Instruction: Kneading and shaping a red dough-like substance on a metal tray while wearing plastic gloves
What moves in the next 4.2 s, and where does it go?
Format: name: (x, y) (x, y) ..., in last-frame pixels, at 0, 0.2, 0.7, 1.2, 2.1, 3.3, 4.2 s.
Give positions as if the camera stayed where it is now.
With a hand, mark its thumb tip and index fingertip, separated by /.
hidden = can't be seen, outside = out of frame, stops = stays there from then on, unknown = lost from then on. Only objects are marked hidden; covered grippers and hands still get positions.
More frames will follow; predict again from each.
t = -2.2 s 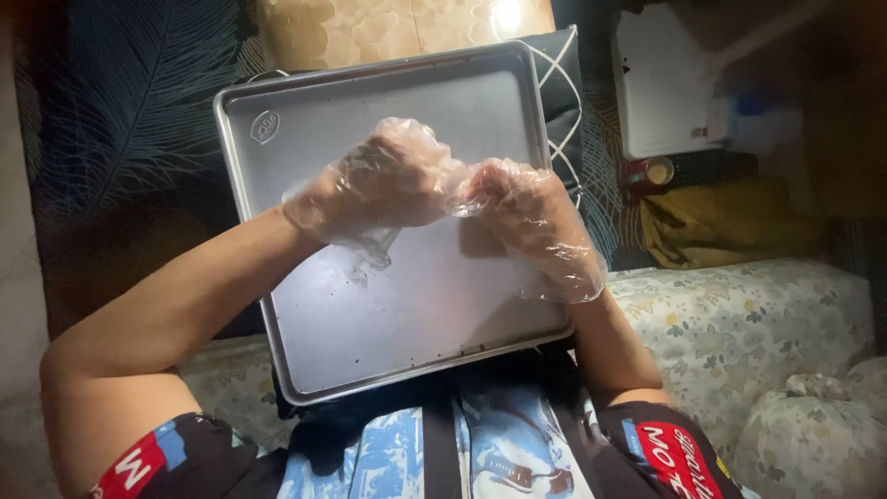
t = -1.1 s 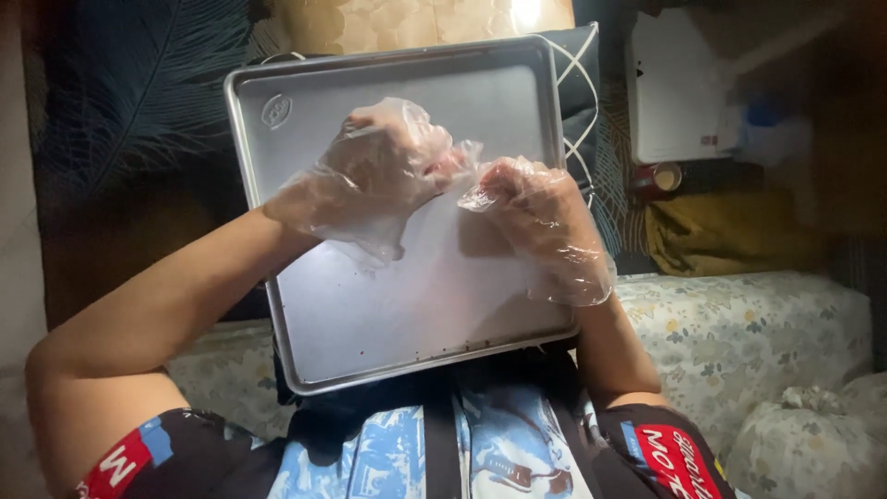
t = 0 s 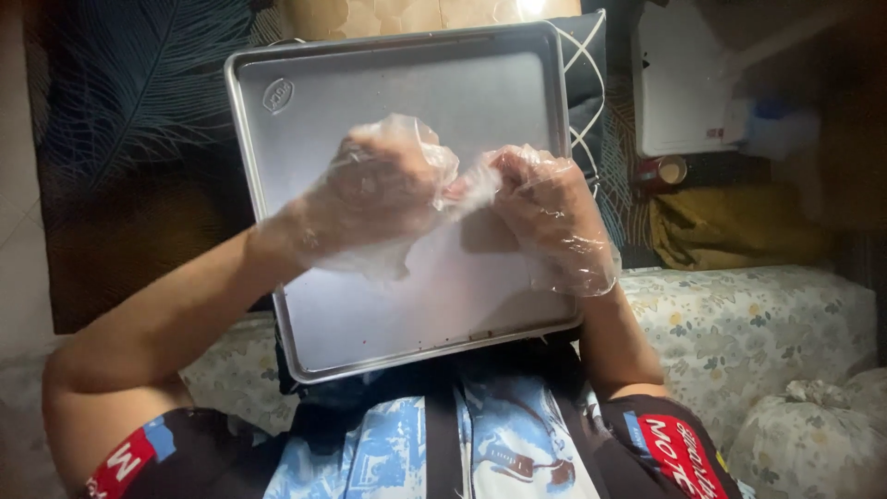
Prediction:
red dough lump: (452, 189) (431, 185) (418, 160) (406, 135) hidden (443, 173) hidden
left hand: (462, 188)/(429, 167) (455, 198)/(444, 139) (471, 191)/(420, 182) (375, 96)/(407, 85) (462, 147)/(416, 139) (447, 184)/(433, 172) (438, 146)/(426, 164)
right hand: (489, 192)/(485, 182) (488, 187)/(489, 183) (490, 193)/(488, 188) (482, 182)/(484, 180) (473, 179)/(483, 186) (488, 196)/(488, 171) (483, 201)/(489, 192)

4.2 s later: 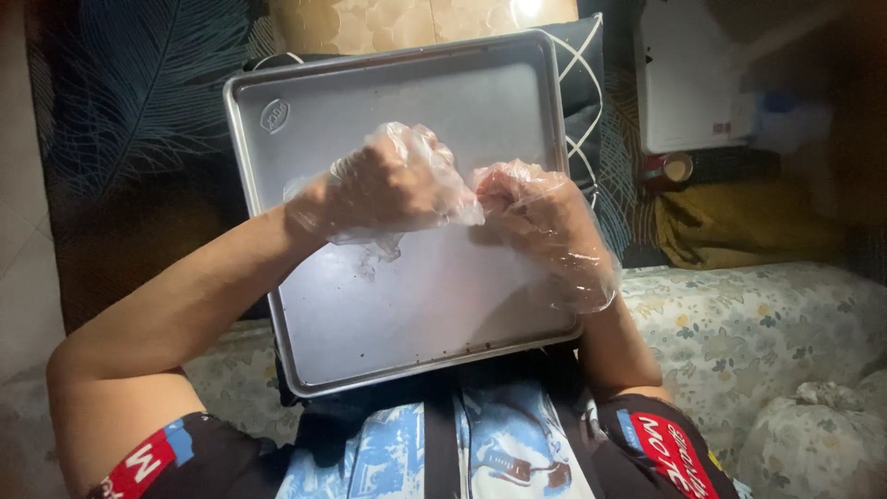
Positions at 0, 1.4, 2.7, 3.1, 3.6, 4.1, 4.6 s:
red dough lump: hidden (408, 171) (422, 201) (427, 198) (403, 157) (395, 190) (394, 182)
left hand: (434, 163)/(422, 183) (418, 174)/(404, 110) (362, 135)/(330, 100) (363, 155)/(345, 107) (360, 158)/(322, 122) (369, 147)/(346, 108) (322, 172)/(328, 122)
right hand: (481, 217)/(486, 208) (473, 208)/(478, 194) (412, 252)/(407, 239) (409, 226)/(418, 181) (402, 203)/(391, 132) (397, 224)/(384, 174) (409, 234)/(381, 179)

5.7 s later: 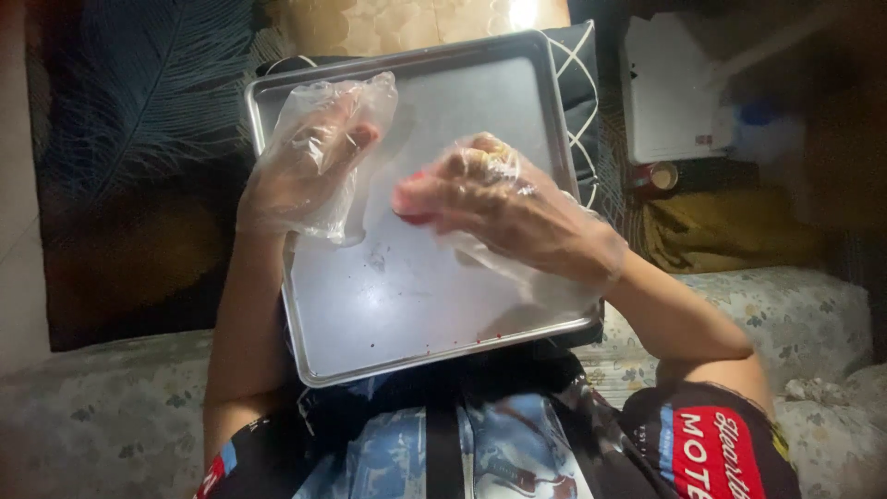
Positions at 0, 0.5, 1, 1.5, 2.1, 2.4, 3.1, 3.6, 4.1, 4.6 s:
red dough lump: (416, 201) (402, 210) (414, 193) (394, 184) (451, 218) (419, 192) (414, 204) (401, 171) (390, 202) (371, 182)
left hand: (370, 135)/(345, 97) (377, 134)/(350, 101) (367, 144)/(350, 98) (376, 150)/(351, 102) (376, 136)/(342, 105) (380, 146)/(349, 110) (370, 146)/(352, 98) (372, 152)/(357, 110) (357, 142)/(343, 108) (348, 148)/(327, 106)
right hand: (435, 228)/(391, 180) (421, 209)/(391, 185) (435, 210)/(399, 154) (394, 191)/(388, 167) (440, 240)/(442, 211) (471, 190)/(418, 164) (413, 211)/(413, 180) (385, 147)/(397, 174) (395, 219)/(355, 170) (369, 205)/(371, 168)

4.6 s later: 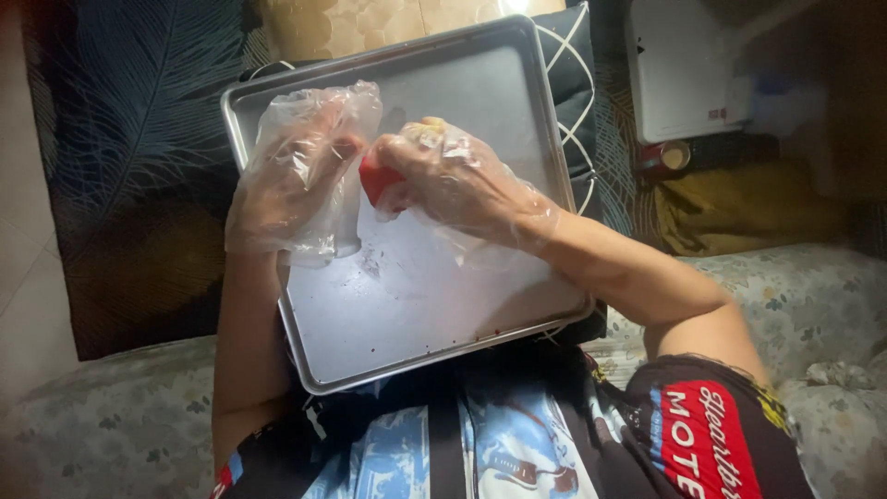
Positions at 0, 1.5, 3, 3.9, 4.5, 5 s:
red dough lump: (378, 176) (381, 215) (387, 165) (393, 177) (414, 178) (396, 162)
left hand: (355, 146)/(334, 108) (357, 147)/(330, 103) (359, 142)/(348, 115) (370, 147)/(353, 105) (368, 143)/(347, 111) (375, 141)/(357, 102)
right hand: (378, 198)/(378, 162) (381, 217)/(385, 189) (386, 184)/(377, 140) (386, 165)/(368, 152) (425, 190)/(396, 151) (421, 148)/(391, 137)

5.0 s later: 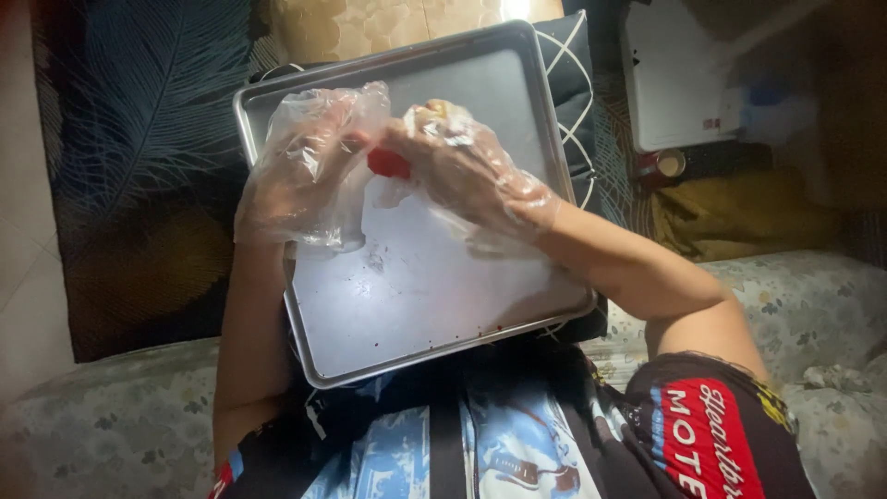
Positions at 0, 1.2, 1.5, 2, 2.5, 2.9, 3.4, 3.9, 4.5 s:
red dough lump: (389, 164) (418, 180) (430, 193) (396, 142) (420, 189) (407, 181) (424, 198) (406, 203) (425, 169)
left hand: (368, 142)/(351, 102) (365, 145)/(350, 109) (361, 145)/(342, 108) (363, 141)/(343, 103) (364, 153)/(356, 117) (363, 141)/(337, 111) (364, 140)/(340, 108) (369, 149)/(351, 108) (352, 142)/(374, 124)
right hand: (415, 150)/(385, 138) (406, 224)/(416, 190) (432, 226)/(408, 155) (395, 149)/(402, 140) (415, 217)/(413, 171) (396, 173)/(408, 168) (413, 228)/(422, 186) (400, 222)/(409, 203) (423, 211)/(413, 144)

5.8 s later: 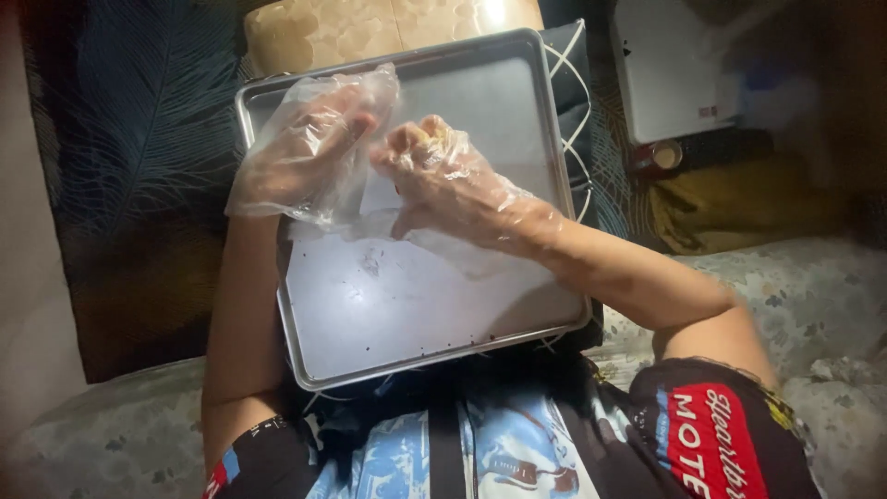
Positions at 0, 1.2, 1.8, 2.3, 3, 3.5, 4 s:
red dough lump: hidden (401, 185) (414, 185) (408, 178) (398, 185) (413, 145) (429, 150)
left hand: (360, 146)/(381, 119) (377, 129)/(366, 106) (376, 152)/(379, 110) (364, 132)/(371, 95) (372, 136)/(370, 101) (371, 122)/(363, 86) (432, 194)/(455, 151)
right hand: (392, 237)/(374, 149) (408, 232)/(417, 192) (415, 220)/(394, 146) (405, 198)/(400, 172) (422, 219)/(377, 175) (458, 175)/(440, 101) (534, 123)/(553, 88)

